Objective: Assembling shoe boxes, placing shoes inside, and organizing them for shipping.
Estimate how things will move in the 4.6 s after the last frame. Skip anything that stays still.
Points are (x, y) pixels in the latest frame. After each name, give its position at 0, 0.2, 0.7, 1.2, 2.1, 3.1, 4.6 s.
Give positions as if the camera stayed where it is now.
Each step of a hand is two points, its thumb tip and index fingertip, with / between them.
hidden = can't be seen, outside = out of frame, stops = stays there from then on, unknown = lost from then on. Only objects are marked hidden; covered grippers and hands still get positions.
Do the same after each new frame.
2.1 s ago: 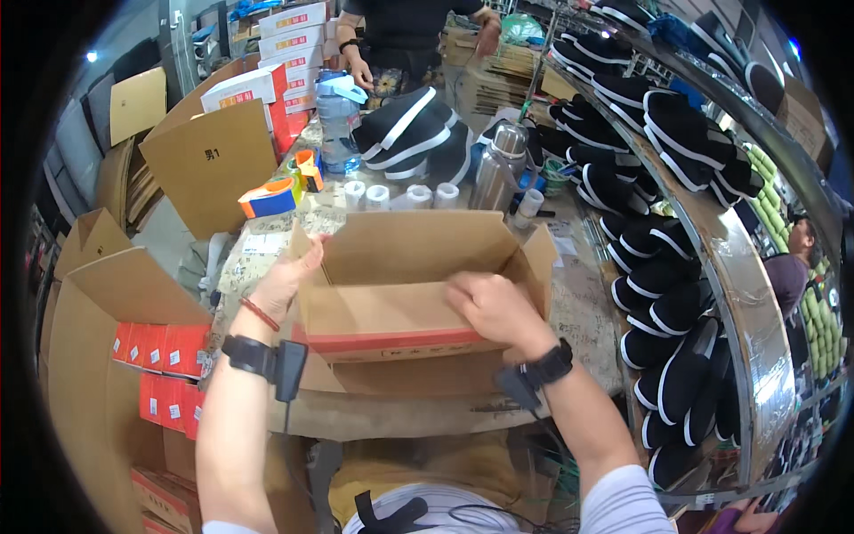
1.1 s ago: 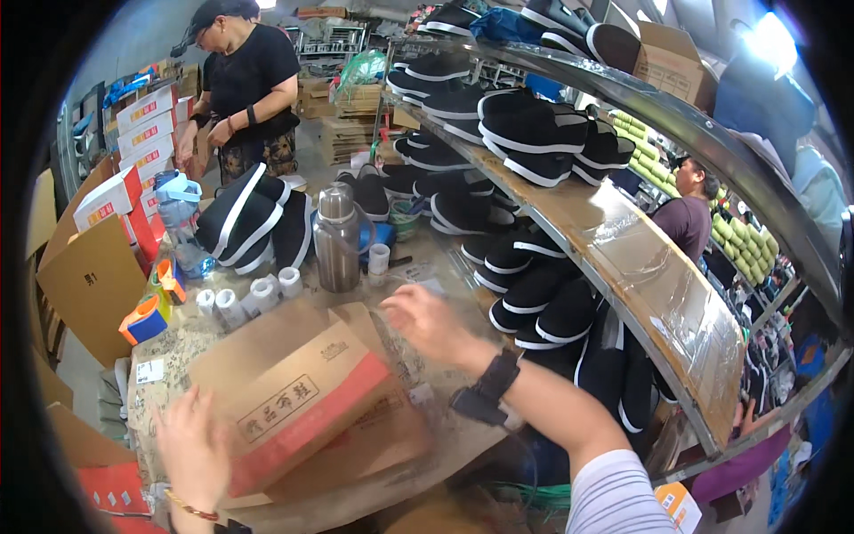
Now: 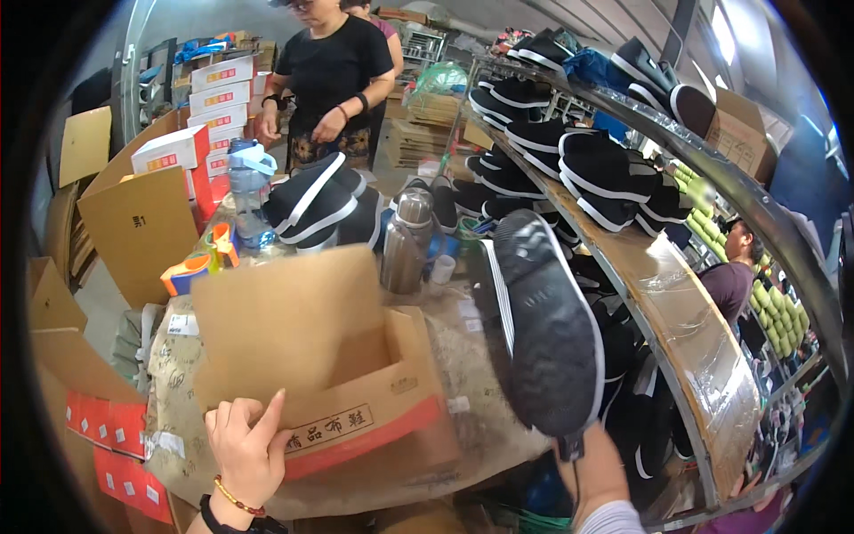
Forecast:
brown shoe box with red stripe: (320, 374) (308, 389) (299, 401) (299, 401) (313, 400) (140, 410) (103, 416)
black shoe with white sole edge: (496, 314) (462, 386) (333, 380) (307, 433) hidden hidden hidden
black shoe with white sole edge: (550, 323) (551, 379) (461, 416) (308, 392) hidden hidden hidden
white label roll: (261, 280) (261, 280) (261, 280) (261, 280) (261, 280) (261, 280) (209, 346)
left hand: (281, 439)/(277, 399) (279, 453)/(281, 436) (286, 428)/(277, 397) (211, 395)/(198, 357) (292, 452)/(286, 376) (249, 484)/(211, 447) (194, 408)/(178, 382)
right hand: (566, 314)/(553, 308) (548, 360)/(534, 346) (466, 430)/(446, 402) (418, 343)/(423, 342) (410, 427)/(366, 354) (291, 469)/(265, 435) (225, 348)/(223, 338)

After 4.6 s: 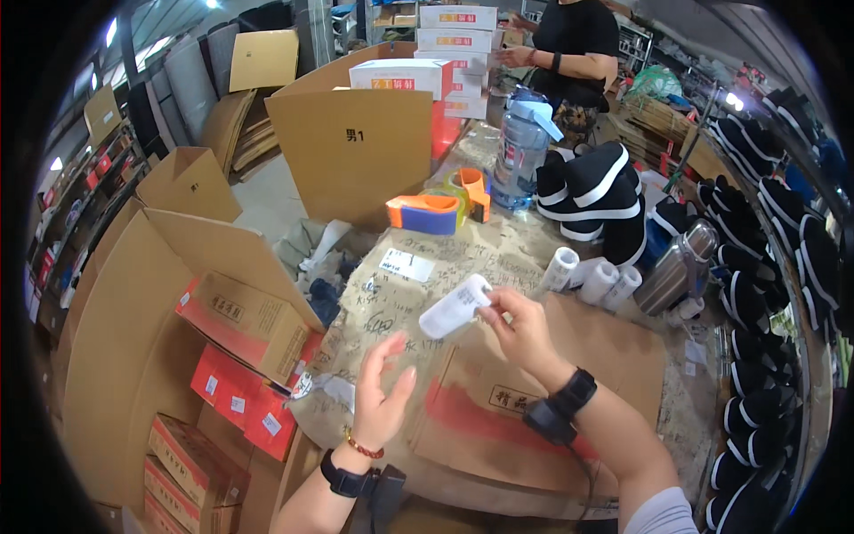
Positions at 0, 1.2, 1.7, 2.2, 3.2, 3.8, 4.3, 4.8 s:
white label roll: (454, 307) (508, 255) (508, 255) (508, 255) (508, 255) (508, 255) (508, 255) (468, 270)
white label roll: (558, 271) (466, 387) (468, 409) (490, 355) (509, 246) (509, 246) (496, 286) (526, 259)
left hand: (411, 374)/(398, 337) (456, 394)/(446, 367) (456, 402)/(460, 384) (399, 391)/(392, 391) (268, 359)/(269, 338) (270, 365)/(265, 337) (336, 340)/(333, 299) (458, 288)/(457, 258)
right hand: (476, 317)/(479, 306) (484, 392)/(480, 377) (484, 417)/(484, 398) (514, 357)/(518, 350) (569, 291)/(573, 291) (576, 274)/(586, 263) (513, 303)/(491, 289) (541, 273)/(540, 246)

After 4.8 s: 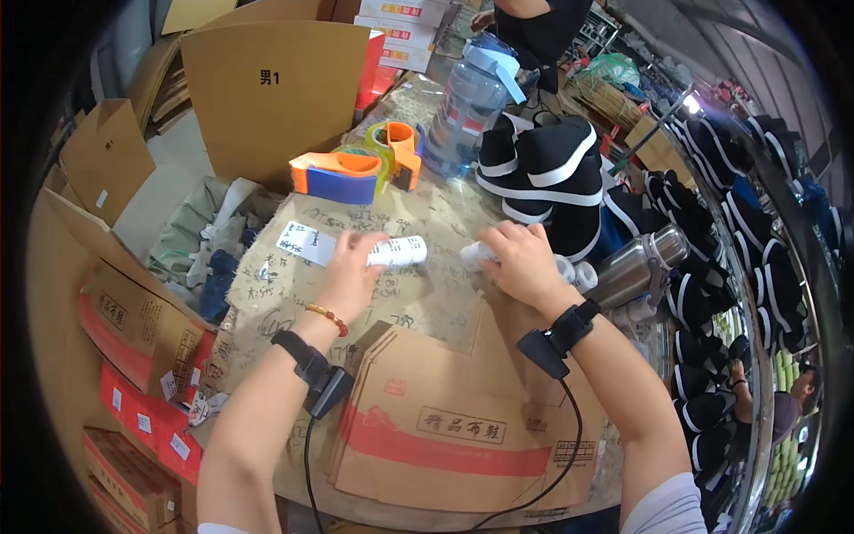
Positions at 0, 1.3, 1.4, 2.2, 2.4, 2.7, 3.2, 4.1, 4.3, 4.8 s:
brown shoe box with red stripe: (460, 425) (477, 420) (477, 419) (588, 485) (540, 441) (538, 425) (539, 451) (556, 460) (559, 445) (537, 434)
white label roll: (398, 251) (450, 232) stops
left hand: (384, 273)/(385, 235) (354, 496)/(324, 443) (360, 499)/(327, 445) (416, 447)/(433, 386) (416, 368)/(424, 332) (437, 414)/(419, 311) (462, 455)/(417, 326) (493, 443)/(508, 402) (493, 456)/(488, 401) (474, 465)/(484, 415)
right hand: (488, 262)/(490, 230) (575, 432)/(592, 416) (577, 446)/(594, 431) (655, 516)/(699, 475) (587, 493)/(614, 459) (586, 464)/(582, 458) (644, 430)/(641, 421) (636, 418)/(659, 381) (646, 421)/(644, 400) (718, 354)/(726, 350)

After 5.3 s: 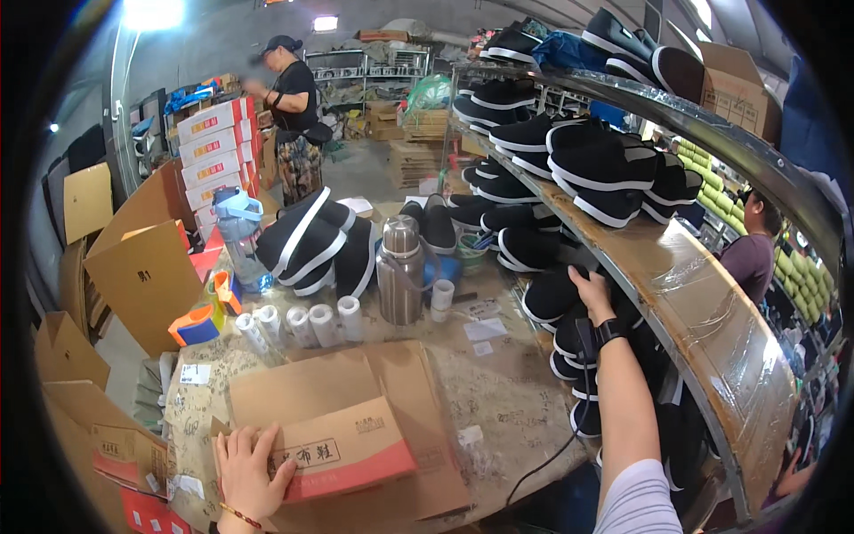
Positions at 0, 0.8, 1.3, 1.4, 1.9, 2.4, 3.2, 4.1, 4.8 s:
brown shoe box with red stripe: (324, 434) (290, 444) (290, 444) (290, 444) (310, 416) (311, 440) (298, 472) hidden hidden
brown shoe box with red stripe: (420, 447) (420, 447) (420, 447) (420, 447) (420, 447) (420, 447) (420, 447) (420, 447) (314, 453)
black shoe with white sole edge: (554, 307) (438, 477) (323, 463) (309, 472) (309, 472) hidden hidden hidden hidden
black shoe with white sole edge: (554, 290) (548, 420) (439, 401) (335, 385) (305, 422) hidden hidden hidden hidden
left hand: (291, 468)/(272, 432) (380, 510)/(379, 479) (296, 482)/(304, 474) (262, 471)/(267, 470) (259, 439)/(209, 410) (290, 483)/(282, 416) (262, 513)/(207, 465) unknown
right hand: (567, 270)/(578, 275) (459, 465)/(432, 448) (399, 436)/(394, 411) (367, 419)/(360, 409) (392, 391)/(402, 363) (385, 456)/(340, 399) (423, 430)/(416, 395) (374, 420)/(364, 399) (351, 447)/(345, 426)

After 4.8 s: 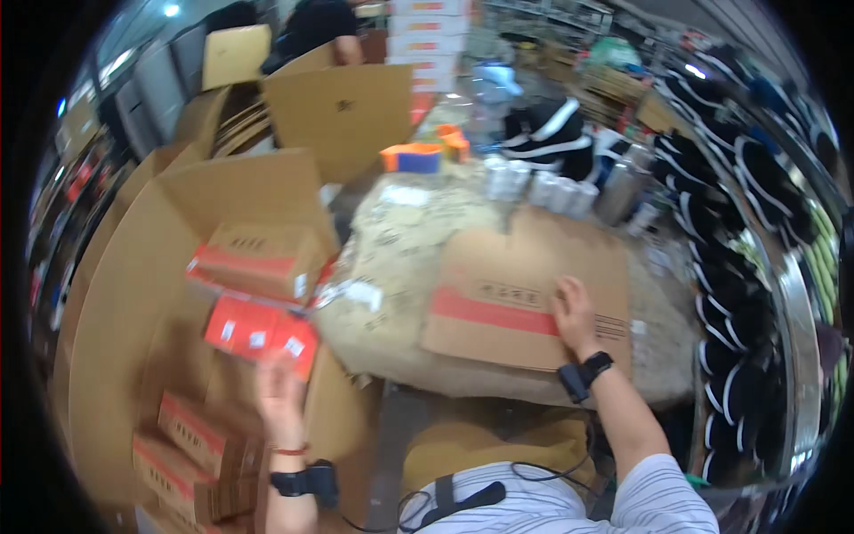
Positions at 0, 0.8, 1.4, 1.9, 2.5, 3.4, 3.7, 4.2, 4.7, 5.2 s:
brown shoe box with red stripe: (527, 296) (600, 293) (610, 292) (598, 260) (583, 261) (596, 281) (575, 259) (571, 267) (573, 264) (580, 261)
black shoe with white sole edge: hidden hidden hidden hidden hidden hidden (742, 328) (718, 314) (722, 314) (682, 316)
black shoe with white sole edge: hidden hidden hidden hidden hidden hidden (759, 323) (737, 303) (739, 302) (742, 321)
left hand: (295, 381)/(276, 354) (502, 370)/(465, 277) (545, 278)/(489, 250) (504, 206)/(498, 205) (505, 213)/(470, 187) (521, 264)/(527, 217) (520, 257)/(518, 232) (531, 270)/(528, 238) (551, 313)/(546, 308) (652, 330)/(644, 308)
right hand: (558, 303)/(562, 282) (594, 377)/(622, 337) (604, 379)/(623, 329) (694, 311)/(705, 263) (594, 264)/(587, 267) (619, 276)/(632, 243) (654, 285)/(656, 272) (730, 318)/(744, 306) (747, 296)/(752, 304) (711, 320)/(702, 313)

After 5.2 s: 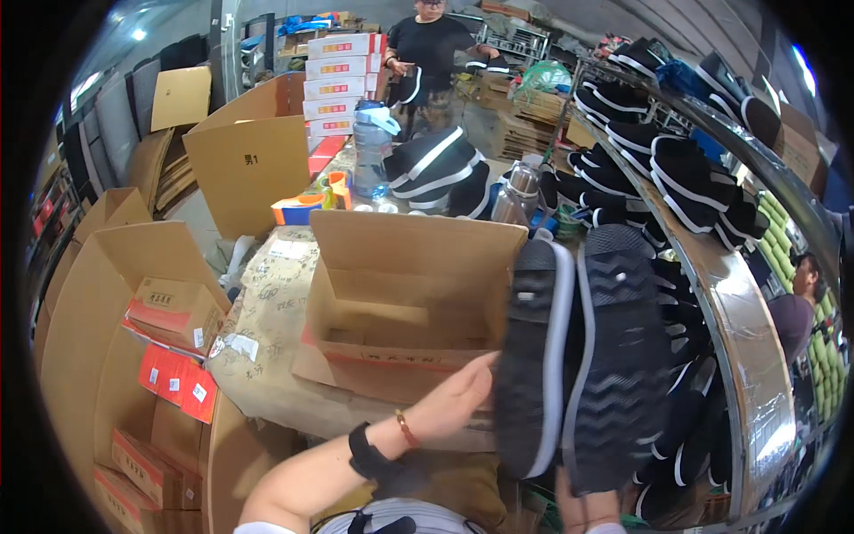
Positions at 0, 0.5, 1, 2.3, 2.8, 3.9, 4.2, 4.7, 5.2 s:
brown shoe box with red stripe: (407, 300) (407, 300) (407, 300) (394, 332) (418, 343) hidden hidden (134, 461) hidden
flat brown shoe box with red stripe: (460, 377) (460, 377) (460, 377) (460, 377) (460, 377) (460, 377) (460, 377) (460, 377) (401, 334)
black shoe with white sole edge: (534, 358) (420, 342) (378, 356) hidden hidden hidden hidden hidden hidden
black shoe with white sole edge: (617, 358) (537, 359) (376, 319) hidden hidden hidden hidden hidden hidden
left hand: (491, 377)/(492, 350) (387, 365)/(404, 346) (390, 366)/(403, 352) (374, 383)/(377, 312) (364, 358)/(303, 312) unknown
right hand: (593, 351)/(581, 345) (522, 355)/(515, 344) (434, 338)/(431, 332) (451, 372)/(437, 319) (520, 372)/(526, 338) (322, 390)/(314, 351) (347, 399)/(335, 377) (406, 401)/(403, 379) (475, 419)/(501, 374)

